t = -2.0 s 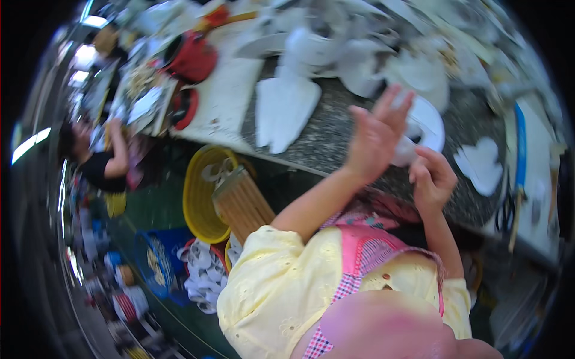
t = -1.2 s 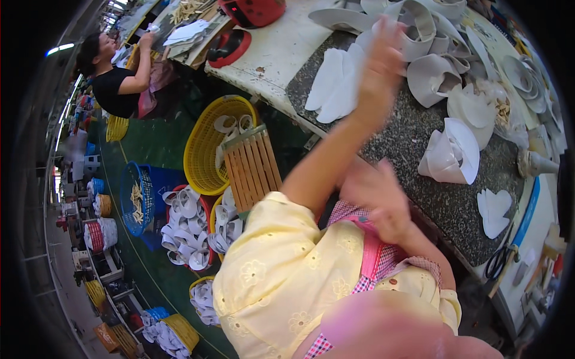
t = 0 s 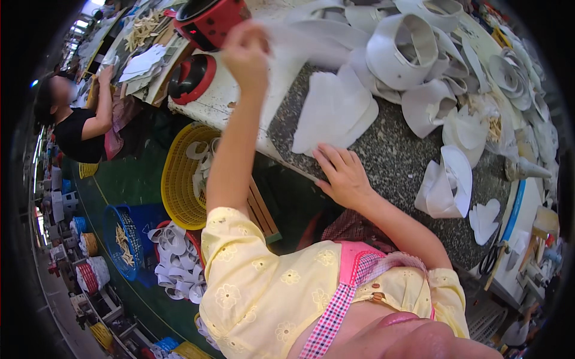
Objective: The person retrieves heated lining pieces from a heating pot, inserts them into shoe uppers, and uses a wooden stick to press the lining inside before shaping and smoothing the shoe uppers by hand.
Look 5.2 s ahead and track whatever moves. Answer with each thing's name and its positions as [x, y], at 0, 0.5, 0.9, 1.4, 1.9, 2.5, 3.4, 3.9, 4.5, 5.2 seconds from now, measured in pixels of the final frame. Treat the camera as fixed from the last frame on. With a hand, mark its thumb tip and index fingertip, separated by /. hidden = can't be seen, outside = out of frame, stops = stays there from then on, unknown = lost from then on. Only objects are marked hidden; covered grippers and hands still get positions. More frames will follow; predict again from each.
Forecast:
white shoe upper with jeweled bow: [445, 184] [445, 184] [445, 184] [445, 184] [445, 184] [445, 184] [445, 184] [445, 207] [430, 164] [427, 170]
white lining piece: [304, 43] [197, 2] [198, 7] [199, 13] [200, 18] [181, 32] [491, 181] [457, 221] [455, 241] [426, 204]
left hand: [255, 27]/[263, 26] outside [180, 18]/[180, 19] [195, 18]/[193, 18] [200, 17]/[196, 15] [171, 40]/[170, 43] [458, 189]/[450, 189] [436, 215]/[430, 187] [414, 190]/[419, 190] [411, 189]/[425, 170]
right hand: [322, 181]/[316, 151] [339, 177]/[338, 161] [320, 177]/[320, 167] [325, 175]/[326, 170] [338, 177]/[336, 173] [338, 171]/[337, 167] [487, 182]/[494, 181] [444, 225]/[456, 223] [446, 237]/[454, 239] [436, 200]/[440, 190]

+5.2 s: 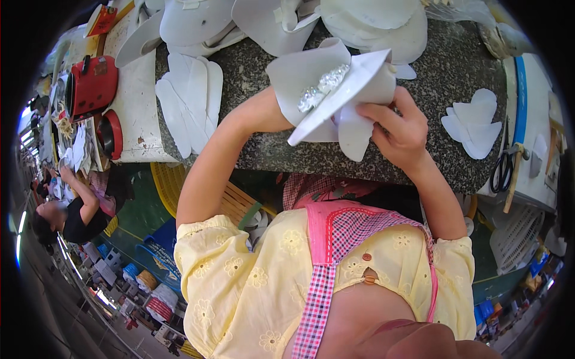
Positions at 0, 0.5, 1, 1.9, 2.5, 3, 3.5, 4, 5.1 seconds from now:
white shoe upper with jeweled bow: [328, 88] [327, 104] [352, 89] [331, 83] [363, 63] [362, 60] [372, 59] [374, 60] [368, 53]
white lining piece: [355, 131] [344, 141] [347, 135] [353, 122] [363, 105] [366, 89] [374, 96] [374, 96] [376, 90]
left hand: [326, 119]/[341, 84] [323, 123]/[333, 117] [315, 121]/[328, 90] [330, 114]/[352, 87] [333, 121]/[351, 92] [328, 119]/[353, 96] [330, 111]/[349, 84] [332, 112]/[352, 83] [333, 104]/[352, 73]
right hand: [373, 117]/[364, 104] [360, 115]/[352, 100] [363, 112]/[357, 98] [368, 97]/[373, 89] [373, 79]/[388, 54] [372, 75]/[386, 46] [382, 71]/[393, 63] [384, 63]/[390, 58] [387, 58]/[393, 46]

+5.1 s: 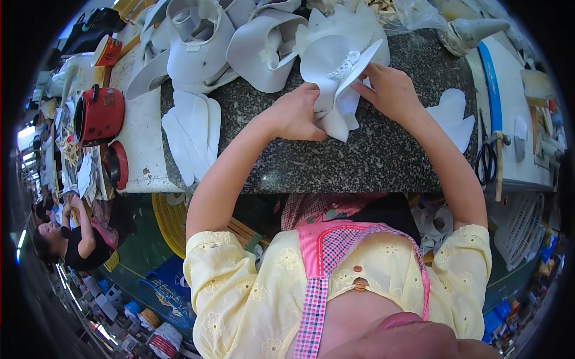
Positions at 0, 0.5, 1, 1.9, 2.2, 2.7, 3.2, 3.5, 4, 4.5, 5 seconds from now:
white shoe upper with jeweled bow: [340, 81] [342, 78] [340, 83] [335, 81] [337, 82] [342, 83] [342, 100] [346, 100] [321, 89] [321, 91] [306, 120]
white lining piece: [351, 112] [357, 107] [354, 118] [349, 118] [349, 117] [350, 111] [337, 139] [336, 140] [317, 127] [328, 112] [322, 129]
left hand: [316, 131]/[329, 101] [322, 130]/[334, 98] [317, 131]/[328, 105] [315, 136]/[326, 112] [318, 136]/[331, 111] [319, 138]/[334, 107] [310, 145]/[326, 123] [291, 137]/[308, 115] [301, 160]/[304, 129] [322, 144]/[334, 135] [313, 162]/[315, 155]
right hand: [357, 82]/[361, 71] [366, 67]/[366, 59] [401, 222]/[403, 212] [358, 105]/[348, 95] [357, 102]/[355, 80] [349, 92]/[355, 79] [357, 126]/[348, 113] [353, 139]/[339, 130] [332, 136]/[328, 129] [353, 135]/[340, 122] [347, 129]/[341, 123]

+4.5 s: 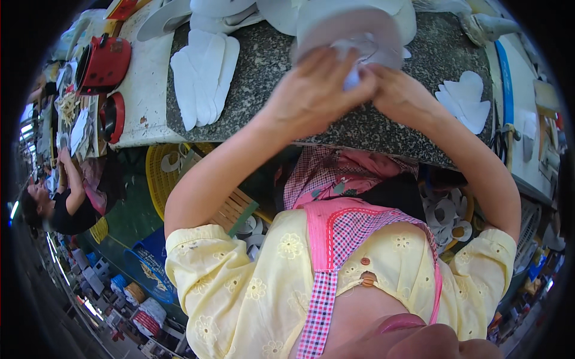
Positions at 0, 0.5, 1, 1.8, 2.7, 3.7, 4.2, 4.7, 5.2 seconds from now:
white shoe upper with jeweled bow: [349, 43] [329, 71] [335, 77] [337, 83] [341, 89] [322, 81] [333, 89] [402, 68] [413, 63]
white lining piece: [354, 65] [345, 82] [347, 92] [343, 100] [352, 107] [352, 100] hidden hidden hidden
left hand: [346, 92]/[361, 82] [331, 114]/[335, 106] [334, 127]/[336, 118] [335, 128]/[332, 122] [331, 134]/[337, 114] [327, 109]/[330, 101] [337, 205]/[321, 198] [405, 126]/[384, 72] [419, 116]/[403, 63]
right hand: [374, 95]/[362, 81] [369, 87]/[365, 79] [367, 92]/[368, 85] [360, 113]/[357, 97] [389, 113]/[372, 94] [368, 130]/[364, 120] [366, 105]/[362, 96] [430, 107]/[425, 82] [434, 105]/[431, 68]

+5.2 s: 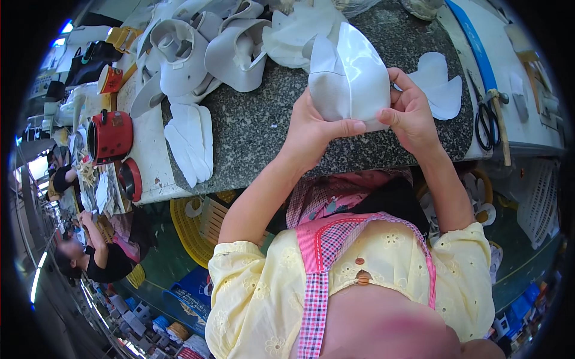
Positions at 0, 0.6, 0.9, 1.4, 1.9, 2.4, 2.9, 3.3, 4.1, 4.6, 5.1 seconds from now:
white shoe upper with jeweled bow: [350, 79] [335, 86] [323, 79] [323, 116] [324, 112] [319, 118] [299, 113] [303, 116] [321, 112] [321, 103] [319, 110]
white lining piece: hidden hidden [341, 95] [340, 105] [339, 115] [339, 124] [327, 126] [333, 126] [336, 119] stops
clear plastic bag of wooden sticks: outside outside outside outside outside outside outside outside outside outside [381, 10]
left hand: [369, 130]/[346, 81] [345, 144]/[353, 110] [315, 125]/[323, 113] [313, 137]/[319, 135] [310, 139]/[320, 133] [307, 144]/[316, 134] [304, 141]/[311, 130] [306, 142]/[314, 131] [309, 142]/[317, 132] [313, 135]/[316, 129] [314, 139]/[318, 129]
right hand: [379, 115]/[374, 74] [387, 159]/[369, 147] [384, 110]/[377, 92] [334, 8]/[337, 2] [314, 10]/outside outside outside outside outside [392, 7]/[393, 6] [384, 24]/[390, 23]

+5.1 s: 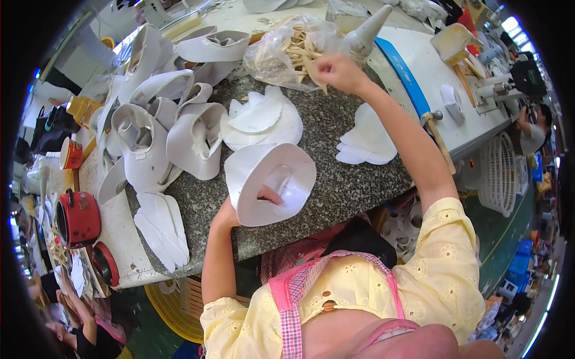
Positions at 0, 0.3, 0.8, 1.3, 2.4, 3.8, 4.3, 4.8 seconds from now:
white shoe upper with jeweled bow: [270, 184] [259, 186] [270, 192] [268, 199] [265, 198] [277, 180] [271, 177] [256, 190]
white lining piece: [289, 187] [280, 197] [284, 214] [282, 213] [279, 209] [293, 203] [292, 202] [279, 198]
flat wooden stick: [315, 74] [345, 120] [282, 204] [280, 211] [278, 201] [281, 196] [280, 197] [275, 195]
left hand: [271, 211]/[272, 202] [265, 222]/[266, 204] [260, 215]/[265, 207] [261, 226]/[265, 220] [265, 228]/[269, 210] [279, 220]/[279, 198] [280, 223]/[281, 191] [259, 223]/[265, 197]
right hand: [315, 87]/[320, 84] [343, 116]/[344, 109] [302, 197]/[295, 196] [296, 200]/[289, 200] [289, 192]/[285, 190] [287, 181]/[284, 171] [289, 186]/[282, 175] [291, 217]/[281, 188]

